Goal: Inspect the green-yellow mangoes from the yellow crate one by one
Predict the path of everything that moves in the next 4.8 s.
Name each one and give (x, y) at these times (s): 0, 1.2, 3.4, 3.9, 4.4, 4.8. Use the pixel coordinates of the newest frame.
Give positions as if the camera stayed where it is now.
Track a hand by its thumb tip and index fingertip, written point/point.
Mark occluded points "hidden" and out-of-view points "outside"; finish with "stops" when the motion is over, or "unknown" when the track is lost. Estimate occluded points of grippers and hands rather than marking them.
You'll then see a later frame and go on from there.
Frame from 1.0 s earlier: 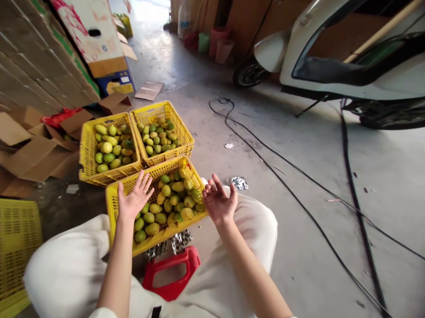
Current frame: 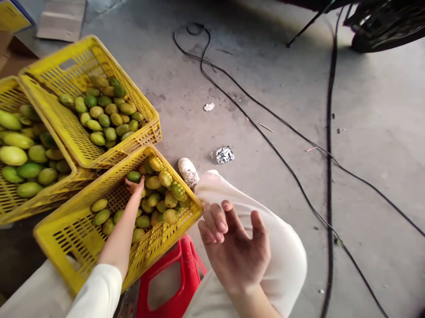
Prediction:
yellow mango: hidden (135, 280) (96, 236) (84, 231) (98, 230) (93, 234)
green mango: (134, 177) (123, 250) (87, 251) (83, 245) (95, 244) (101, 238)
left hand: (143, 176)/(125, 178) (129, 238)/(133, 219) (90, 218)/(94, 223) (70, 218)/(79, 213) (87, 211)/(101, 213) (94, 217)/(88, 219)
right hand: (252, 202)/(225, 211) (136, 272)/(142, 233) (94, 219)/(115, 204) (97, 201)/(114, 195) (106, 203)/(121, 198) (108, 200)/(122, 194)

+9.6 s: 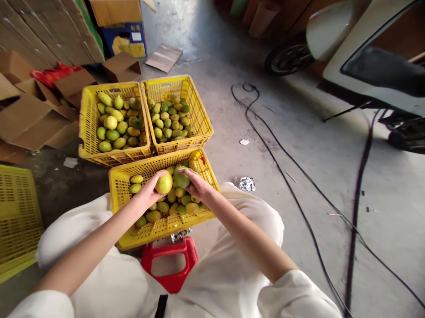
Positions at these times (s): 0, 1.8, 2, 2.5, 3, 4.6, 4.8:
left hand: (166, 171)/(165, 171) (174, 176)/(171, 174) (175, 176)/(170, 175) (172, 176)/(168, 173) (165, 172)/(165, 170) (174, 177)/(168, 175) (173, 177)/(168, 174)

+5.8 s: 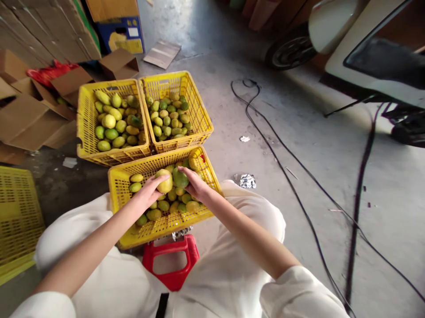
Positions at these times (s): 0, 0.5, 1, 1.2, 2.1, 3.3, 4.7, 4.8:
left hand: (174, 175)/(167, 173) (173, 176)/(167, 173) (174, 175)/(169, 173) (176, 176)/(170, 174) (164, 171)/(164, 168) (162, 169)/(164, 168) (161, 168)/(161, 165) (160, 167)/(161, 166)
right hand: (174, 167)/(177, 168) (169, 171)/(179, 169) (169, 171)/(176, 170) (170, 172)/(177, 170) (173, 167)/(181, 166) (183, 163)/(178, 164) (178, 161)/(181, 166) (179, 161)/(181, 166)

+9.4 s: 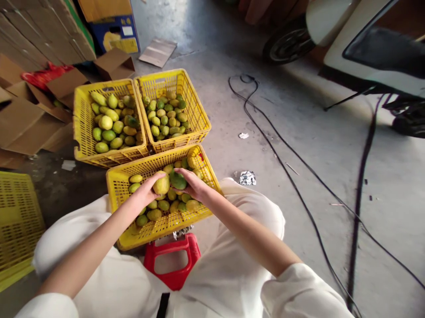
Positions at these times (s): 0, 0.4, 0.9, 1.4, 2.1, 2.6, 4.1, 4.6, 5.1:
green mango: (177, 180) (181, 172) (179, 174) (181, 175) (181, 176) (180, 178) hidden (177, 182) (176, 179)
left hand: (166, 174)/(163, 173) (163, 172)/(163, 169) (167, 174)/(165, 172) (163, 173)/(163, 171) (164, 173)/(163, 170) (166, 173)/(163, 171) (157, 172)/(157, 173) stops
right hand: (171, 168)/(175, 170) (170, 166)/(179, 165) (170, 166)/(174, 167) (178, 163)/(179, 167) (176, 161)/(182, 168) (171, 168)/(176, 168) unknown

